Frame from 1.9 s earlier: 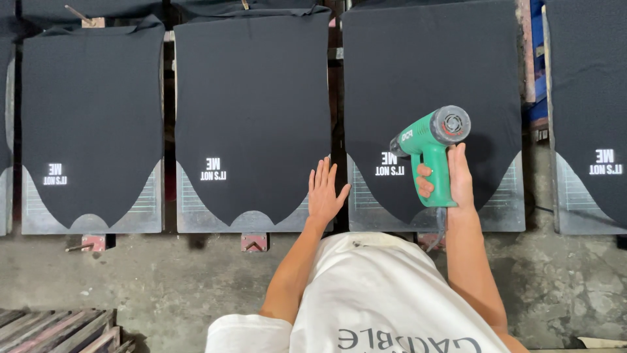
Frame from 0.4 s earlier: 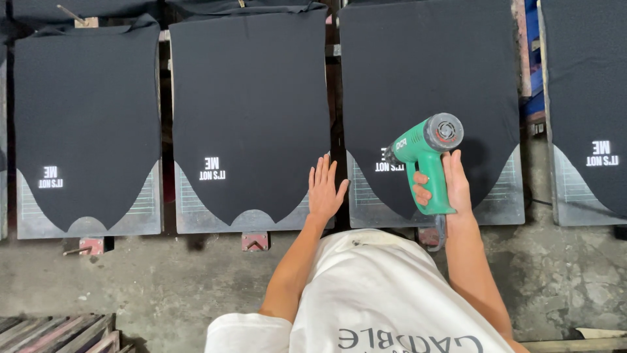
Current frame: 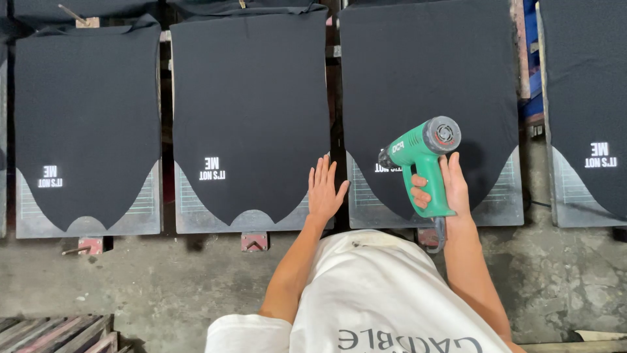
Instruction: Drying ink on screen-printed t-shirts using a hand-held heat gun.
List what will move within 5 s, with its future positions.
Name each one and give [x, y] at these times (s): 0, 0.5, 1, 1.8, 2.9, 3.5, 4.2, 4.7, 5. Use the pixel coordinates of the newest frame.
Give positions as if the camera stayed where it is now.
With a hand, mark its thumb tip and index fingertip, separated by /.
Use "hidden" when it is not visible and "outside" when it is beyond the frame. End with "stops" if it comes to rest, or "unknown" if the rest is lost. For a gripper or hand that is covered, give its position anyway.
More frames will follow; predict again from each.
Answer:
green heat gun: [423, 155] [428, 150] [427, 145] [435, 147] [444, 162] [436, 165] [429, 160] [417, 162] [418, 165]
right hand: [459, 153]/[430, 138] [461, 150]/[434, 133] [462, 143]/[436, 127] [468, 145]/[444, 128] [480, 162]/[456, 146] [470, 165]/[447, 153] [461, 159]/[436, 143] [449, 160]/[424, 147] [448, 164]/[423, 151]

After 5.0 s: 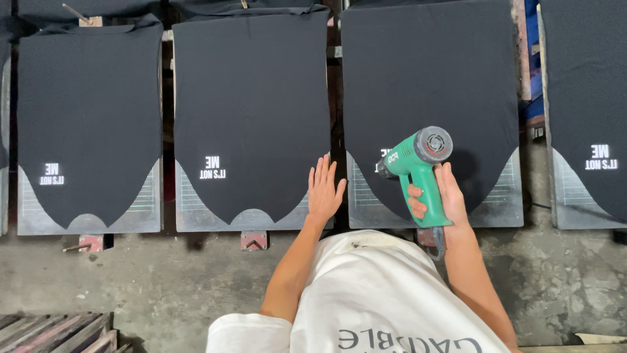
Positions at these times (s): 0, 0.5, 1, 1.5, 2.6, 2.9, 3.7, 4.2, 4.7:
green heat gun: [417, 165] [421, 158] [424, 168] [427, 166] [436, 166] [429, 159] [421, 148] [425, 146] [430, 156]
left hand: [345, 180]/[335, 163] [345, 180]/[335, 163] [344, 181]/[334, 164] [355, 190]/[349, 170] [375, 195]/[374, 172] [373, 196]/[369, 173] [381, 208]/[383, 184] [384, 206]/[388, 182] [360, 186]/[359, 165]
right hand: [447, 164]/[422, 151] [453, 157]/[427, 139] [459, 167]/[431, 152] [457, 167]/[434, 149] [468, 168]/[444, 149] [464, 159]/[436, 144] [454, 146]/[425, 130] [457, 145]/[430, 128] [466, 156]/[440, 139]

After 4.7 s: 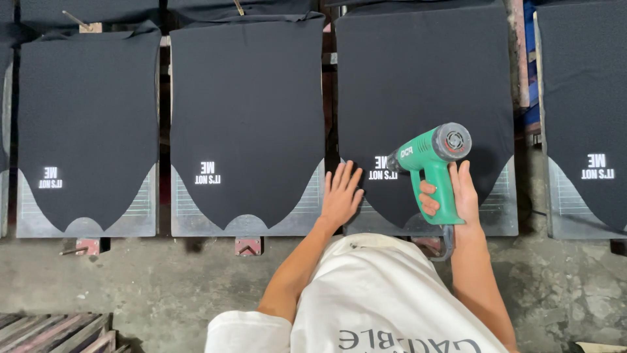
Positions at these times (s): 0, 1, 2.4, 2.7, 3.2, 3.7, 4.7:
green heat gun: [432, 162] [434, 161] [422, 180] [421, 186] [414, 190] [415, 184] [420, 176]
left hand: [362, 190]/[361, 169] [339, 196]/[345, 183] [345, 191]/[339, 179] stops
right hand: [468, 162]/[442, 144] [463, 162]/[440, 144] [451, 180]/[415, 198] [449, 185]/[412, 205] [438, 191]/[403, 203] [429, 186]/[420, 168] [440, 181]/[411, 179]

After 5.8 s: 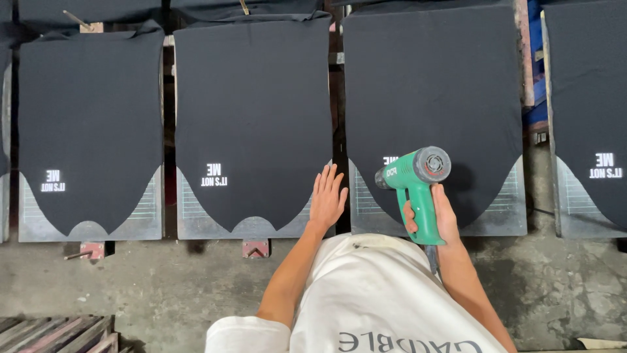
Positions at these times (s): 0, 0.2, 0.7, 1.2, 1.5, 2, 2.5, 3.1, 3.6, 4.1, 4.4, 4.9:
green heat gun: [416, 182] [420, 180] [421, 175] [430, 178] [432, 181] [423, 182] [432, 177] [442, 180] [444, 177] [450, 178] [449, 181] [444, 177]
right hand: [438, 190]/[419, 173] [441, 189]/[419, 176] [441, 183]/[418, 169] [455, 181]/[421, 175] [456, 187]/[434, 169] [447, 191]/[427, 173] [457, 183]/[436, 165] [469, 187]/[447, 166] [473, 185]/[454, 162] [478, 187]/[460, 164] [478, 191]/[452, 173] [475, 182]/[451, 164]

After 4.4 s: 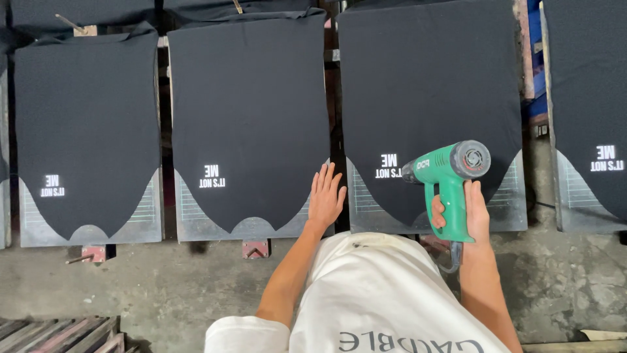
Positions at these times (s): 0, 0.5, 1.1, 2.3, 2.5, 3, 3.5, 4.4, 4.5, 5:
green heat gun: [448, 177] [443, 173] [437, 157] [426, 155] [427, 156] [425, 162] [427, 158] [437, 154] [437, 156] [437, 164]
right hand: [477, 187]/[451, 169] [474, 178]/[450, 160] [469, 160]/[443, 140] [455, 158]/[430, 139] [456, 160]/[432, 140] [453, 166]/[430, 147] [453, 161]/[432, 143] [464, 160]/[441, 140] [467, 160]/[443, 139] [473, 168]/[445, 146]

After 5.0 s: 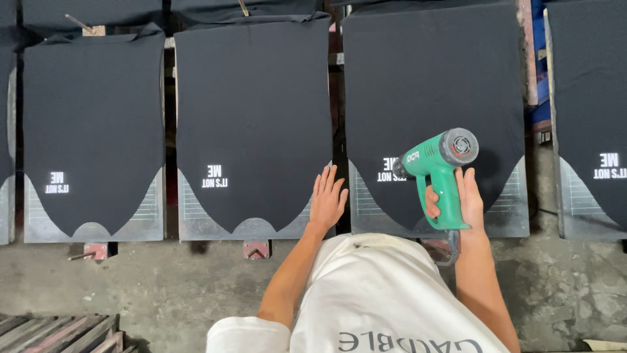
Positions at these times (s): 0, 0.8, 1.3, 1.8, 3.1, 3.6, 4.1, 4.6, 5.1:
green heat gun: [438, 167] [422, 176] [432, 175] [435, 172] [450, 176] [445, 180] [445, 181] [455, 188] [455, 192]
left hand: [347, 190]/[342, 180] [348, 190]/[345, 174] [349, 192]/[347, 176] [349, 191]/[347, 177] [348, 191]/[345, 178] [359, 193]/[354, 175] [353, 201]/[350, 181] [350, 200]/[344, 181] [383, 200]/[379, 183]
right hand: [473, 171]/[446, 149] [456, 178]/[427, 159] [463, 179]/[436, 160] [470, 178]/[442, 155] [486, 181]/[452, 166] [482, 186]/[450, 165] [484, 188]/[454, 169] [496, 195]/[466, 182] [490, 199]/[463, 182]

